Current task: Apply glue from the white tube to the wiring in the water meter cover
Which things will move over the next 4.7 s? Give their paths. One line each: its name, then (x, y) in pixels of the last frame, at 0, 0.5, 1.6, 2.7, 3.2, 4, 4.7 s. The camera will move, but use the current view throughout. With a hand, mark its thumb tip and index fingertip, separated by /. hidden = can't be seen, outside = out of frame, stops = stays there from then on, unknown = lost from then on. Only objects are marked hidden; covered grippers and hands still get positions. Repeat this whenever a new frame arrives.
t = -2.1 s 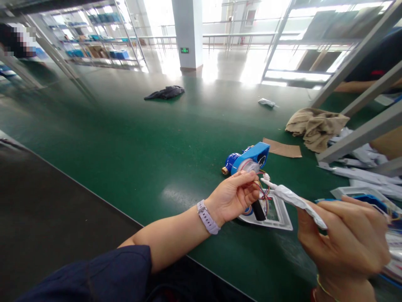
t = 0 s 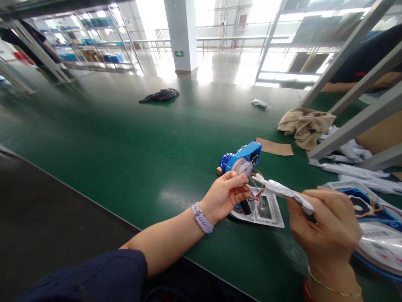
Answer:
white glue tube: (284, 192) (290, 194) (294, 198) (299, 194) (319, 192) (315, 193) (303, 191)
left hand: (246, 176)/(236, 179) (249, 184)/(237, 180) (239, 194)/(238, 196) (245, 193)/(243, 195) (257, 177)/(257, 180) (273, 170)/(278, 177) (274, 168)/(279, 174)
right hand: (287, 196)/(291, 203) (293, 198)/(297, 206) (296, 196)/(298, 204) (299, 192)/(299, 202) (318, 192)/(318, 199) (318, 193)/(323, 207) (308, 193)/(313, 208)

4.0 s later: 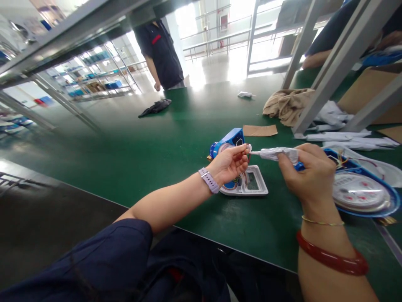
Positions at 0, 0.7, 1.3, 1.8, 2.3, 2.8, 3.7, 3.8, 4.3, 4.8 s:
white glue tube: (276, 154) (268, 156) (267, 156) (265, 158) (264, 161) (281, 149) (320, 140) (324, 141) (352, 139) outside
blue water meter with wired white cover: (229, 143) (229, 143) (229, 143) (229, 143) (229, 143) (228, 149) (224, 152) (225, 145) (215, 104) (214, 101)
left hand: (246, 145)/(248, 149) (247, 144)/(248, 147) (239, 148)/(241, 152) (234, 158)/(229, 161) (223, 164)/(224, 167) (218, 143)/(220, 138) (215, 143)/(214, 139) (215, 137)/(213, 134) (210, 103)/(205, 103) (220, 122)/(218, 118)
right hand: (278, 154)/(285, 165) (271, 156)/(277, 167) (271, 155)/(278, 168) (269, 156)/(275, 167) (269, 159)/(271, 166) (282, 147)/(283, 151) (322, 139)/(322, 145) (326, 139)/(326, 145) (344, 137)/(342, 149) outside

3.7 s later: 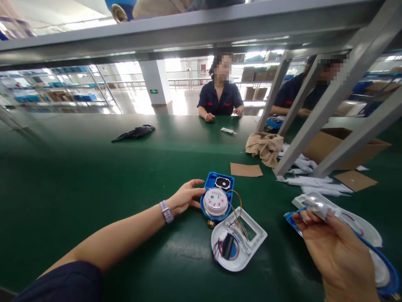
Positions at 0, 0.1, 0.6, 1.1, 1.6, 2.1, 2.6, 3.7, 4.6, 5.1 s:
white glue tube: (319, 206) (322, 208) (349, 212) outside outside outside outside (354, 254) (284, 205) (262, 213)
blue water meter with wired white cover: (217, 200) (217, 189) (202, 139) stops
blue water meter with wired white cover: (371, 260) (371, 260) (371, 260) (371, 260) (369, 264) (326, 261) (305, 246) (215, 213) (195, 190) (192, 187)
left hand: (207, 189)/(204, 182) (206, 181)/(203, 175) (197, 137)/(191, 137) (209, 160)/(207, 156) outside/(340, 241) outside/(308, 226) outside/(320, 229) (195, 221)/(217, 242) (179, 207)/(193, 194) (210, 219)/(210, 214)
right hand: (322, 207)/(320, 211) (326, 208)/(325, 212) (343, 210)/(342, 220) outside outside (384, 300)/(378, 297) outside (345, 259)/(347, 259) (280, 207)/(279, 204) (256, 216)/(256, 214)

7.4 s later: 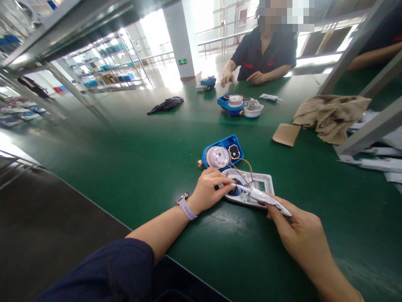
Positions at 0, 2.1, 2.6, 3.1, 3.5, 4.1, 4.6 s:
white glue tube: (267, 200) hidden hidden (274, 198) (272, 197) (273, 198) (275, 198)
left hand: (235, 185)/(236, 183) (236, 190)/(231, 183) (234, 184)/(232, 185) (234, 181)/(236, 189) (237, 182)/(239, 192) stops

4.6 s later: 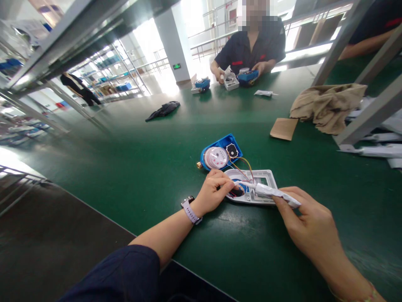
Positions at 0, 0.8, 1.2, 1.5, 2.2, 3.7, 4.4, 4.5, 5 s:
white glue tube: (274, 194) (280, 195) (277, 196) (280, 195) (285, 189) (285, 200) (286, 194) (289, 194) (290, 193)
left hand: (235, 182)/(239, 190) (239, 188)/(236, 189) (239, 189)/(236, 189) (239, 189)/(233, 190) (227, 185)/(229, 185) (236, 191)/(237, 191) stops
right hand: (274, 196)/(270, 196) (278, 197)/(276, 201) (278, 197)/(278, 201) (280, 195)/(279, 201) (279, 194)/(278, 201) (282, 201)/(282, 204) (283, 194)/(286, 204) (283, 194)/(287, 204) (286, 192)/(289, 202)

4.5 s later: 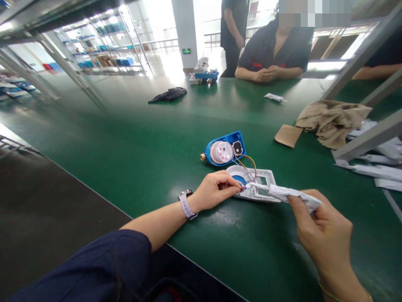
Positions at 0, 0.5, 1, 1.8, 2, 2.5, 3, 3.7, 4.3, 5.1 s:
white glue tube: (293, 196) (294, 195) (293, 194) (284, 192) (279, 192) (278, 190) (277, 189) (282, 188) (277, 188) (276, 188)
left hand: (242, 190)/(243, 190) (240, 188)/(242, 188) (241, 188)/(243, 188) (239, 180)/(235, 181) stops
right hand: (288, 195)/(288, 205) (290, 194)/(290, 203) (290, 193)/(288, 200) (282, 193)/(282, 203) (280, 193)/(280, 201) (278, 193)/(278, 199) (279, 193)/(278, 196) (289, 190)/(283, 198) (286, 191)/(282, 201) (284, 191)/(278, 201)

